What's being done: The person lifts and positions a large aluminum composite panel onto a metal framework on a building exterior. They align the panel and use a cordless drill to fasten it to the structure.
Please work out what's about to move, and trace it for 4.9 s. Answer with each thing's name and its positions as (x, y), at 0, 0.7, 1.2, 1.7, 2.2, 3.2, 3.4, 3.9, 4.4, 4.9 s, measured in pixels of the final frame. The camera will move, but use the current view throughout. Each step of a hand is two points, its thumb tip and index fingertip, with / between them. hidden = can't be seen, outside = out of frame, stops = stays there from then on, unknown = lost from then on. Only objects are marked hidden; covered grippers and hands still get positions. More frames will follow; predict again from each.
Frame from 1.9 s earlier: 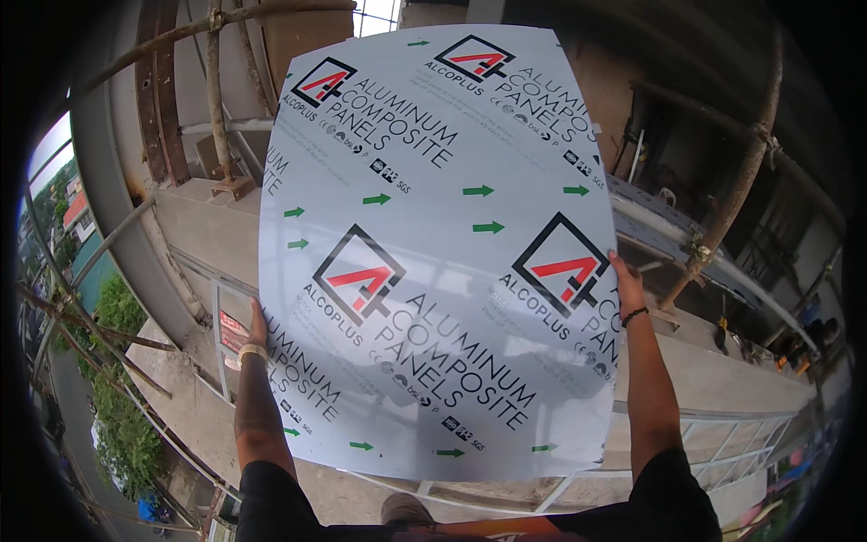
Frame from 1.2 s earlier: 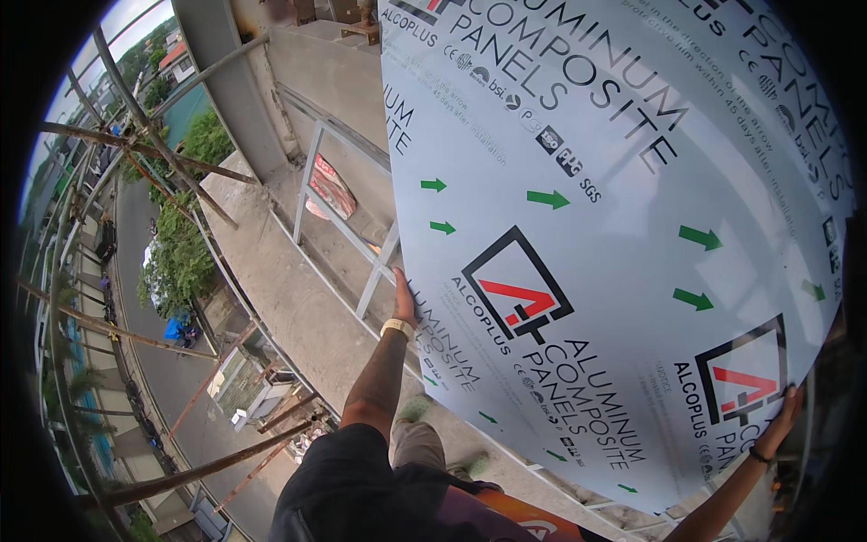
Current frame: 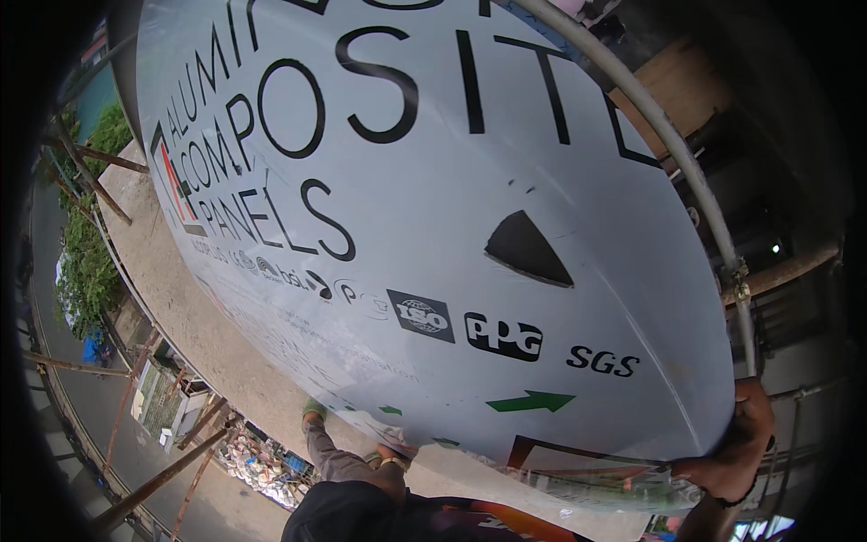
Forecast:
large aluminum composite panel: (420, 257) (457, 454) (599, 452) (621, 469) (638, 488) (667, 490) (673, 491) (686, 485) (681, 487) (674, 485)
left hand: (388, 427)/(405, 421) (319, 391)/(316, 399) (166, 287)/(147, 261) (401, 310)/(387, 317) (571, 431)/(522, 415) (659, 456)/(644, 456) (669, 469)/(653, 472) (673, 471)/(665, 473) (666, 481)/(658, 483) (656, 480)/(650, 478)
right hand: (673, 471)/(719, 390) outside/(639, 526) (641, 530)/(676, 510) (650, 533)/(675, 518) (639, 534)/(658, 524) (662, 529)/(671, 522) (667, 529)/(676, 522) (684, 521)/(695, 517) (684, 514)/(690, 508) (677, 515)/(684, 509)

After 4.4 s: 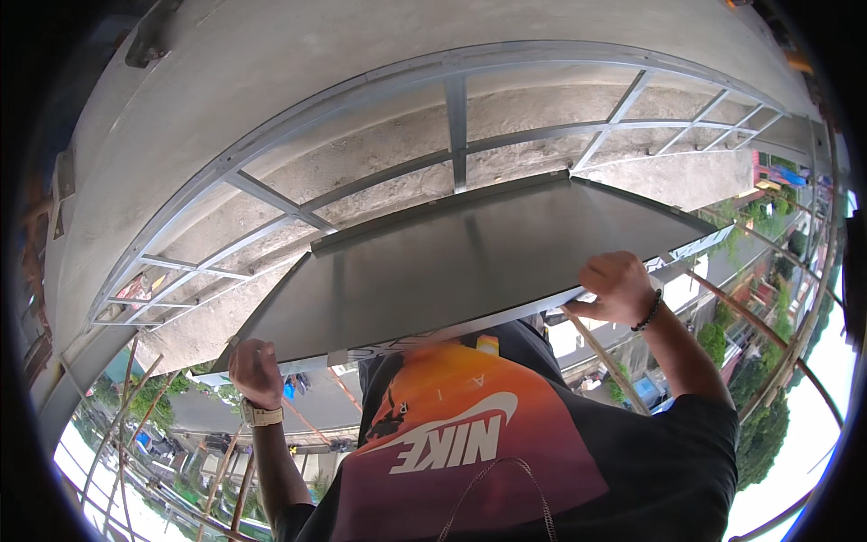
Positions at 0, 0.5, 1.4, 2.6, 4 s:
large aluminum composite panel: (447, 268) (418, 273) (364, 293) (379, 271) (392, 275)
left hand: (268, 341)/(263, 345) (271, 334)/(261, 334) (269, 340)/(258, 342) (260, 315)/(251, 314) (270, 340)/(259, 341)
right hand: (577, 303)/(588, 284) (554, 306)/(568, 289) (514, 314)/(526, 301) (497, 290)/(511, 271) (502, 317)/(505, 292)

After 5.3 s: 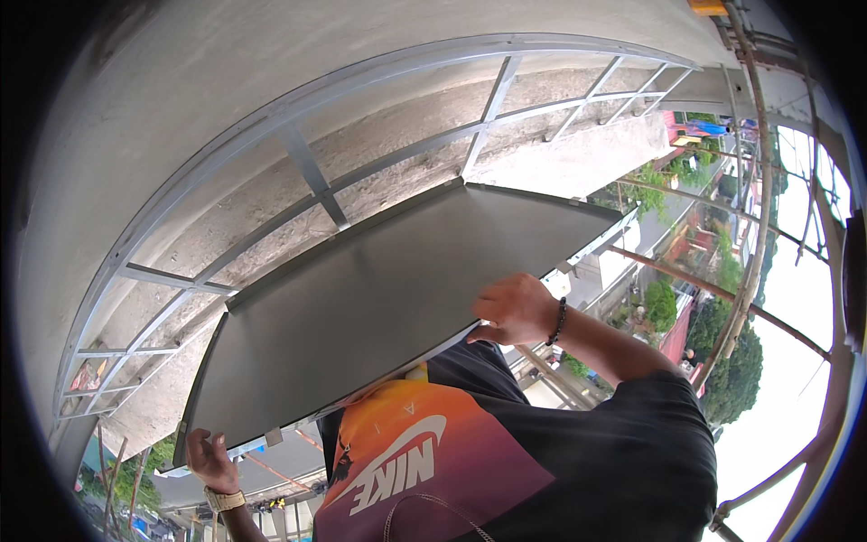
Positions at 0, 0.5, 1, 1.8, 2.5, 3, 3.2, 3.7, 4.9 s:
large aluminum composite panel: (379, 301) (317, 339) (313, 333) (285, 327) (285, 327) (271, 320) (274, 317) (268, 318) (225, 345)
left hand: (215, 433)/(207, 436) (257, 410)/(237, 416) (236, 424)/(222, 431) (211, 417)/(199, 420) (205, 420)/(194, 423) (199, 402)/(188, 405) (196, 397)/(185, 400) (192, 404)/(182, 409) (205, 404)/(179, 397)
right hand: (477, 340)/(482, 316) (503, 312)/(512, 295) (459, 332)/(462, 311) (402, 351)/(398, 328) (402, 347)/(398, 325) (389, 329)/(386, 307) (384, 324)/(382, 302) (383, 328)/(381, 305) (371, 310)/(364, 279)

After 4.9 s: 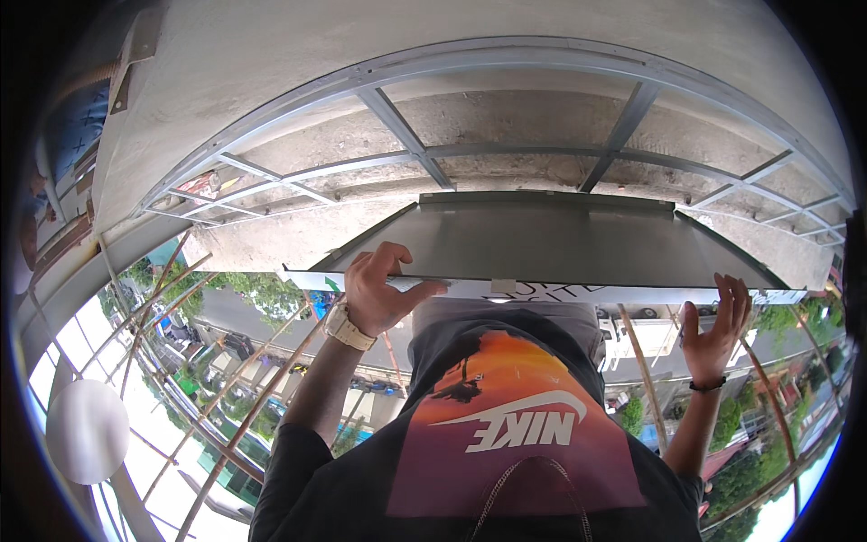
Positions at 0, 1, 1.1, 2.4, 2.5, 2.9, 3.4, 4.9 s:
large aluminum composite panel: (539, 244) (472, 257) (478, 269) (466, 279) (461, 277) (444, 272) (387, 267) (463, 266)
left hand: (441, 289)/(407, 263) (412, 288)/(419, 271) (417, 290)/(427, 276) (447, 210)/(448, 202) (448, 212)/(447, 205) (424, 214)/(425, 215) (251, 283)/(263, 299) (498, 206)/(501, 192)
right hand: (696, 303)/(717, 278) (458, 265)/(535, 303) (463, 267)/(537, 301) (461, 335)/(503, 324) (465, 345)/(503, 332) (470, 308)/(509, 292) (454, 302)/(509, 282) (434, 284)/(453, 287)

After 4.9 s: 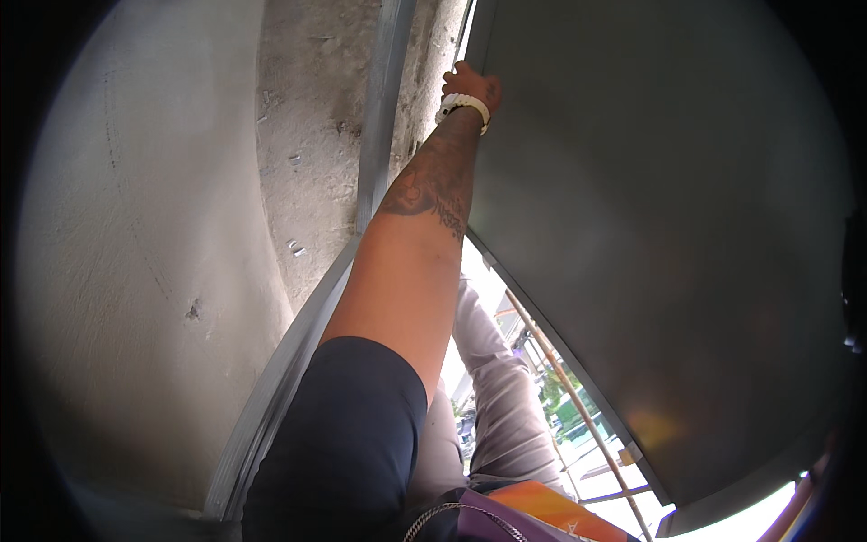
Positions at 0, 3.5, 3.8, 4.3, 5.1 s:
large aluminum composite panel: (650, 217) (669, 259) (752, 374) hidden hidden
left hand: (493, 84)/(463, 73) (461, 239)/(455, 235) (503, 337)/(490, 304) outside unknown

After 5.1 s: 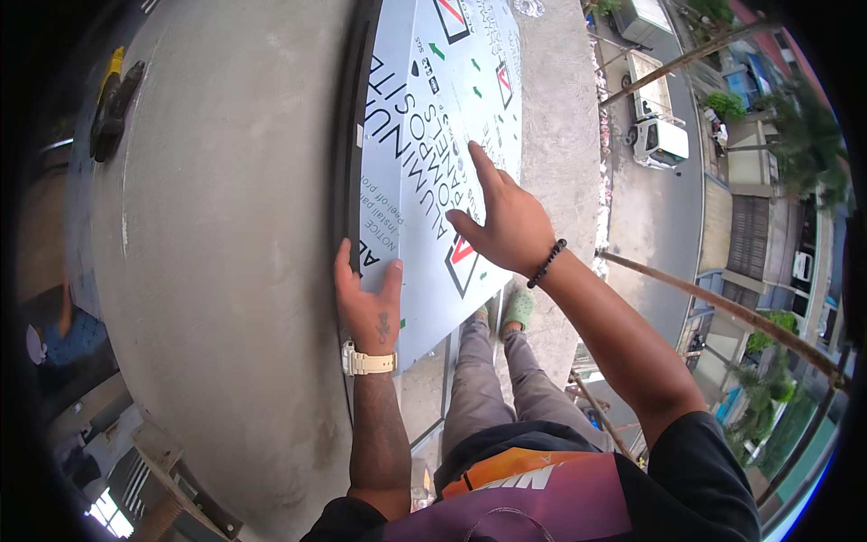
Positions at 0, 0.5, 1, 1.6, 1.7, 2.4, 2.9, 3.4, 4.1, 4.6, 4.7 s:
large aluminum composite panel: (440, 149) (461, 146) (472, 133) (470, 122) (470, 117) (517, 119) (552, 140) (587, 152) (568, 139) (546, 131) (538, 128)
left hand: (394, 266)/(349, 243) (371, 261)/(342, 246) (362, 261)/(333, 245) (377, 265)/(351, 252) (389, 269)/(364, 256) (547, 274)/(528, 265) (604, 298)/(592, 290) (643, 299)/(633, 294) (606, 278)/(596, 272) (566, 280)/(557, 271) (554, 276)/(545, 272)
right hand: (455, 216)/(483, 148) (569, 358)/(569, 331) (602, 363)/(607, 342) (619, 361)/(623, 345) (607, 336)/(611, 315) outside/(530, 1) (599, 9)/(600, 9) (622, 0)/outside (584, 7)/(585, 6) outside/(553, 0) (538, 1)/(543, 2)

